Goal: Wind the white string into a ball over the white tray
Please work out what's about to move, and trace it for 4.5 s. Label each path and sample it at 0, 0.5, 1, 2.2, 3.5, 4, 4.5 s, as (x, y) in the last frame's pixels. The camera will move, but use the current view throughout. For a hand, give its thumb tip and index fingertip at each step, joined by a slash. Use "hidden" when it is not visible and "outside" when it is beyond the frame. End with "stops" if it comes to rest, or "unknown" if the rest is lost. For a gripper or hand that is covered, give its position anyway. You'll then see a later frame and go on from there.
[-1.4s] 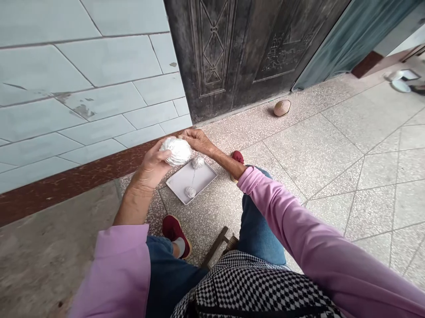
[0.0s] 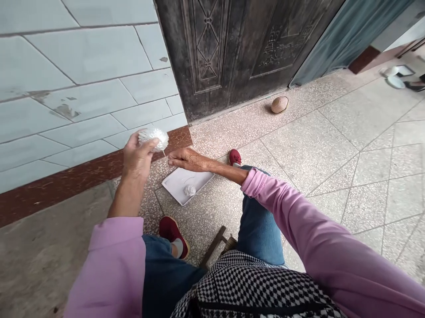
large white string ball: (153, 139) (172, 159) (149, 135) (111, 135) (62, 177) (146, 142) (155, 152)
left hand: (162, 139)/(147, 134) (174, 158)/(175, 154) (147, 131)/(145, 133) (97, 137)/(100, 135) (63, 172)/(52, 176) (143, 138)/(138, 137) (160, 151)/(154, 145)
right hand: (166, 162)/(178, 165) (154, 131)/(176, 142) (175, 162)/(185, 164) (163, 142)/(175, 150) (212, 125)/(208, 126) (157, 150)/(159, 154) (147, 141)/(163, 149)

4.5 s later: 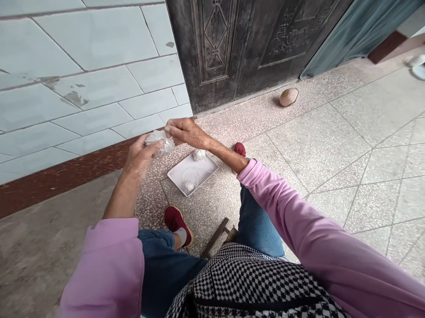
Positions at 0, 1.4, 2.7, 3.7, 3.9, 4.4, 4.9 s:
large white string ball: (160, 142) (154, 138) (156, 141) (189, 153) (182, 148) (147, 137) (175, 145)
left hand: (165, 140)/(159, 135) (168, 141)/(144, 133) (170, 146)/(146, 136) (189, 145)/(189, 148) (182, 152)/(177, 139) (155, 137)/(138, 131) (183, 152)/(176, 137)
right hand: (153, 130)/(168, 139) (160, 145)/(169, 152) (158, 137)/(169, 144) (166, 127)/(180, 135) (173, 129)/(181, 134) (160, 150)/(167, 158) (175, 129)/(184, 136)

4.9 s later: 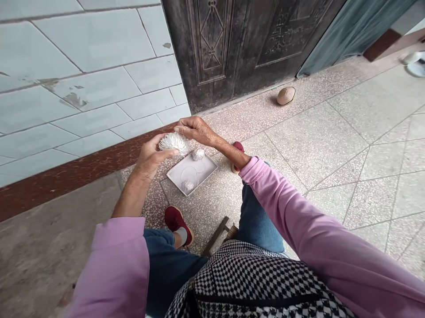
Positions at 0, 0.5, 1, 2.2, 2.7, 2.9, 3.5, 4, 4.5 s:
large white string ball: (174, 144) (180, 145) (166, 139) (160, 137) (159, 135) (165, 136) (163, 137) (158, 135) (151, 140)
left hand: (183, 151)/(175, 137) (180, 149)/(179, 135) (168, 139)/(158, 128) (168, 136)/(159, 132) (164, 134)/(160, 129) (169, 136)/(165, 131) (169, 141)/(160, 133) (162, 137)/(154, 129) (166, 140)/(145, 134)
right hand: (174, 129)/(183, 135) (162, 130)/(182, 132) (162, 138)/(172, 137) (147, 143)/(171, 146) (147, 135)/(167, 139) (151, 141)/(174, 142) (161, 154)/(170, 148) (151, 145)/(164, 145) (157, 150)/(168, 159)

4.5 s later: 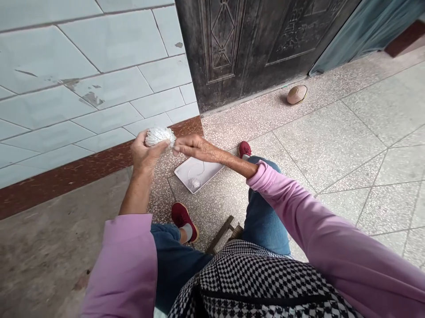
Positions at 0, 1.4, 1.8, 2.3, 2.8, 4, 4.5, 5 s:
large white string ball: (160, 138) (161, 136) (183, 145) (190, 147) (180, 135) (175, 135) (169, 132) (187, 145)
left hand: (174, 138)/(155, 132) (175, 136)/(149, 128) (186, 145)/(182, 140) (189, 144)/(187, 144) (185, 140)/(171, 127) (177, 142)/(172, 127) (179, 133)/(158, 126) (189, 143)/(186, 140)
right hand: (166, 148)/(176, 157) (166, 163)/(177, 169) (171, 114)/(187, 129) (174, 123)/(190, 133) (183, 137)/(189, 143) (175, 135)/(192, 142) (174, 148)/(184, 155) (175, 128)/(193, 134)

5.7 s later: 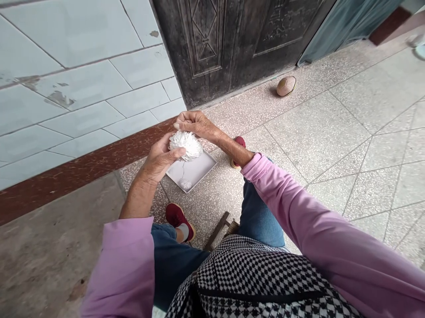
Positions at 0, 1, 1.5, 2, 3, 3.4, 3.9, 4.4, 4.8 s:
large white string ball: (185, 146) (141, 134) (168, 143) (179, 146) (182, 147) (184, 148) (155, 133) (155, 143) (177, 151)
left hand: (189, 149)/(182, 135) (156, 135)/(131, 129) (172, 141)/(165, 136) (182, 151)/(176, 136) unknown
right hand: (161, 124)/(181, 126) (159, 151)/(169, 157) (156, 122)/(175, 132) (163, 123)/(181, 131) (159, 122)/(175, 135) (162, 123)/(181, 132) (164, 136)/(175, 145) (154, 141)/(166, 149) (158, 125)/(178, 135)

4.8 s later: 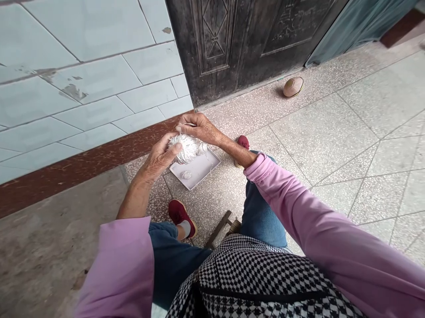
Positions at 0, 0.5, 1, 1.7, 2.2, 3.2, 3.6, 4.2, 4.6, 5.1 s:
large white string ball: (183, 148) (166, 129) (156, 132) (182, 142) (184, 142) (153, 129) (145, 128) (181, 140) (178, 138) (154, 131)
left hand: (184, 144)/(180, 138) (170, 128)/(166, 121) (170, 133)/(146, 125) (183, 146)/(177, 130) (186, 148)/(181, 132) (156, 130)/(138, 124) (151, 129)/(133, 122) (183, 143)/(174, 130) (180, 141)/(171, 128) (160, 128)/(145, 127)
right hand: (166, 121)/(184, 131) (175, 130)/(185, 133) (162, 139)/(175, 147) (162, 118)/(184, 127) (162, 119)/(183, 125) (150, 131)/(168, 144) (159, 148)/(170, 154) (168, 121)/(183, 127) (164, 117)/(183, 126) (166, 151)/(175, 156)

